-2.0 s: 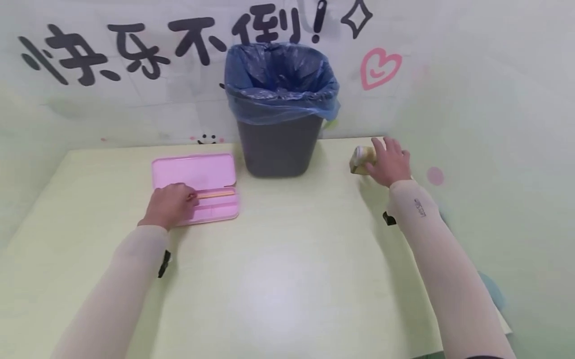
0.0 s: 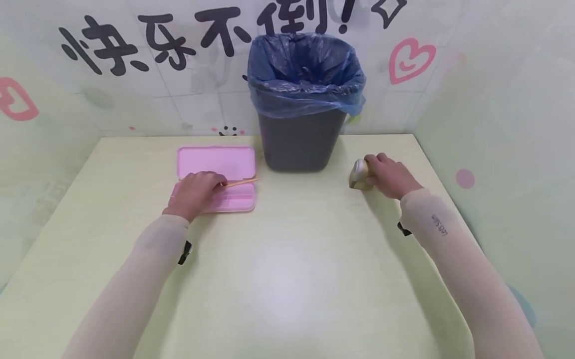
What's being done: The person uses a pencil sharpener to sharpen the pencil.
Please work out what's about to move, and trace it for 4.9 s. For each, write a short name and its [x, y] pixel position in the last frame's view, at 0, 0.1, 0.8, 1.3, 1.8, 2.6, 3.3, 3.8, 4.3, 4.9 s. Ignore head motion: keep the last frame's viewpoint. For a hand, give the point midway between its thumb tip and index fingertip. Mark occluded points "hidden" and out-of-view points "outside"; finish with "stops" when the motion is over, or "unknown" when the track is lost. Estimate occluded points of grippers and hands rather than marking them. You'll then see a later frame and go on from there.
orange pencil: [228, 184] [235, 184] [262, 190] [268, 200] [272, 200] [270, 201] [271, 201] [270, 201] [273, 202] [261, 200]
yellow hand-crank pencil sharpener: [364, 174] [362, 176] [333, 192] [326, 196] [318, 197] [314, 200] [315, 200] stops
left hand: [217, 187] [221, 188] [247, 193] [256, 203] [258, 204] [260, 204] [265, 206] [267, 205] [270, 206] [299, 195]
right hand: [357, 171] [355, 173] [327, 191] [321, 194] [313, 197] [309, 199] [309, 198] [310, 198] [313, 194] [315, 198]

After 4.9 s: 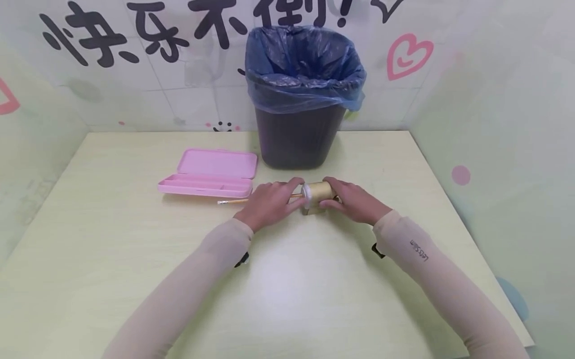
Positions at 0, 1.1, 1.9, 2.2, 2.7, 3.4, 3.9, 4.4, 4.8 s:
right hand: [313, 195] [325, 204] [335, 210] [333, 190] [327, 185] [333, 205] [326, 177] [327, 210] [330, 213]

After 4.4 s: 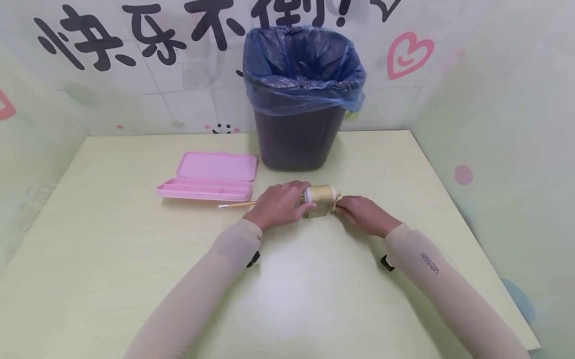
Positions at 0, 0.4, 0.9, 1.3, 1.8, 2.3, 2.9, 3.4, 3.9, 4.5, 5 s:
right hand: [328, 212] [331, 215] [324, 185] [331, 182] [328, 212] [324, 185] [335, 193] [329, 215] [329, 196] [328, 184] [333, 185]

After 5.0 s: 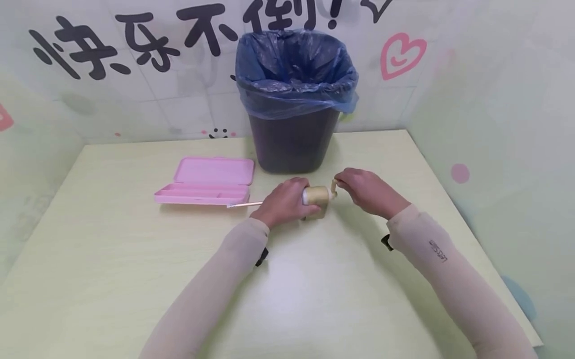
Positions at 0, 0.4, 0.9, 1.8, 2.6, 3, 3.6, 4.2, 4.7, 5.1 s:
right hand: [329, 186] [331, 219] [326, 205] [328, 180] [326, 217] [325, 202] [325, 204] [326, 181] [332, 208] [325, 212]

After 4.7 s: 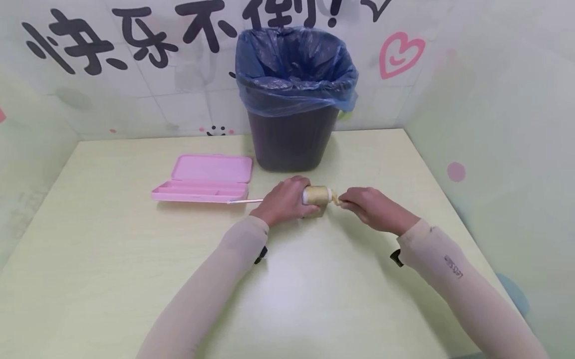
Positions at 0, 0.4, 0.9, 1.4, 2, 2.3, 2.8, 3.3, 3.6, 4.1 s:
right hand: [331, 207] [324, 210] [323, 181] [331, 189] [328, 218] [324, 206] [326, 180] [335, 205] [333, 218] [323, 194]

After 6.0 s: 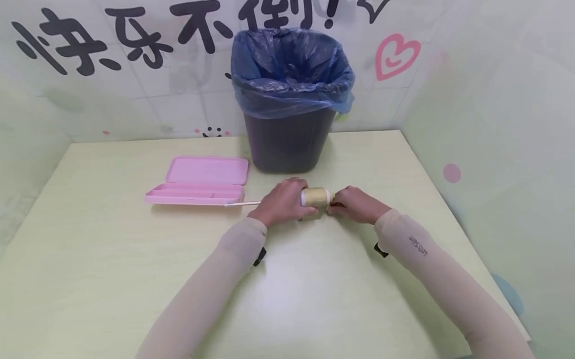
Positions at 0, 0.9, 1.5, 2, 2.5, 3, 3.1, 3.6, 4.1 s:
left hand: [304, 203] [304, 204] [305, 203] [305, 203] [303, 203] [294, 196] [295, 195] [301, 205] [301, 202]
right hand: [321, 214] [324, 185] [333, 203] [330, 220] [322, 218] [320, 218] [321, 218] [321, 217] [321, 213]

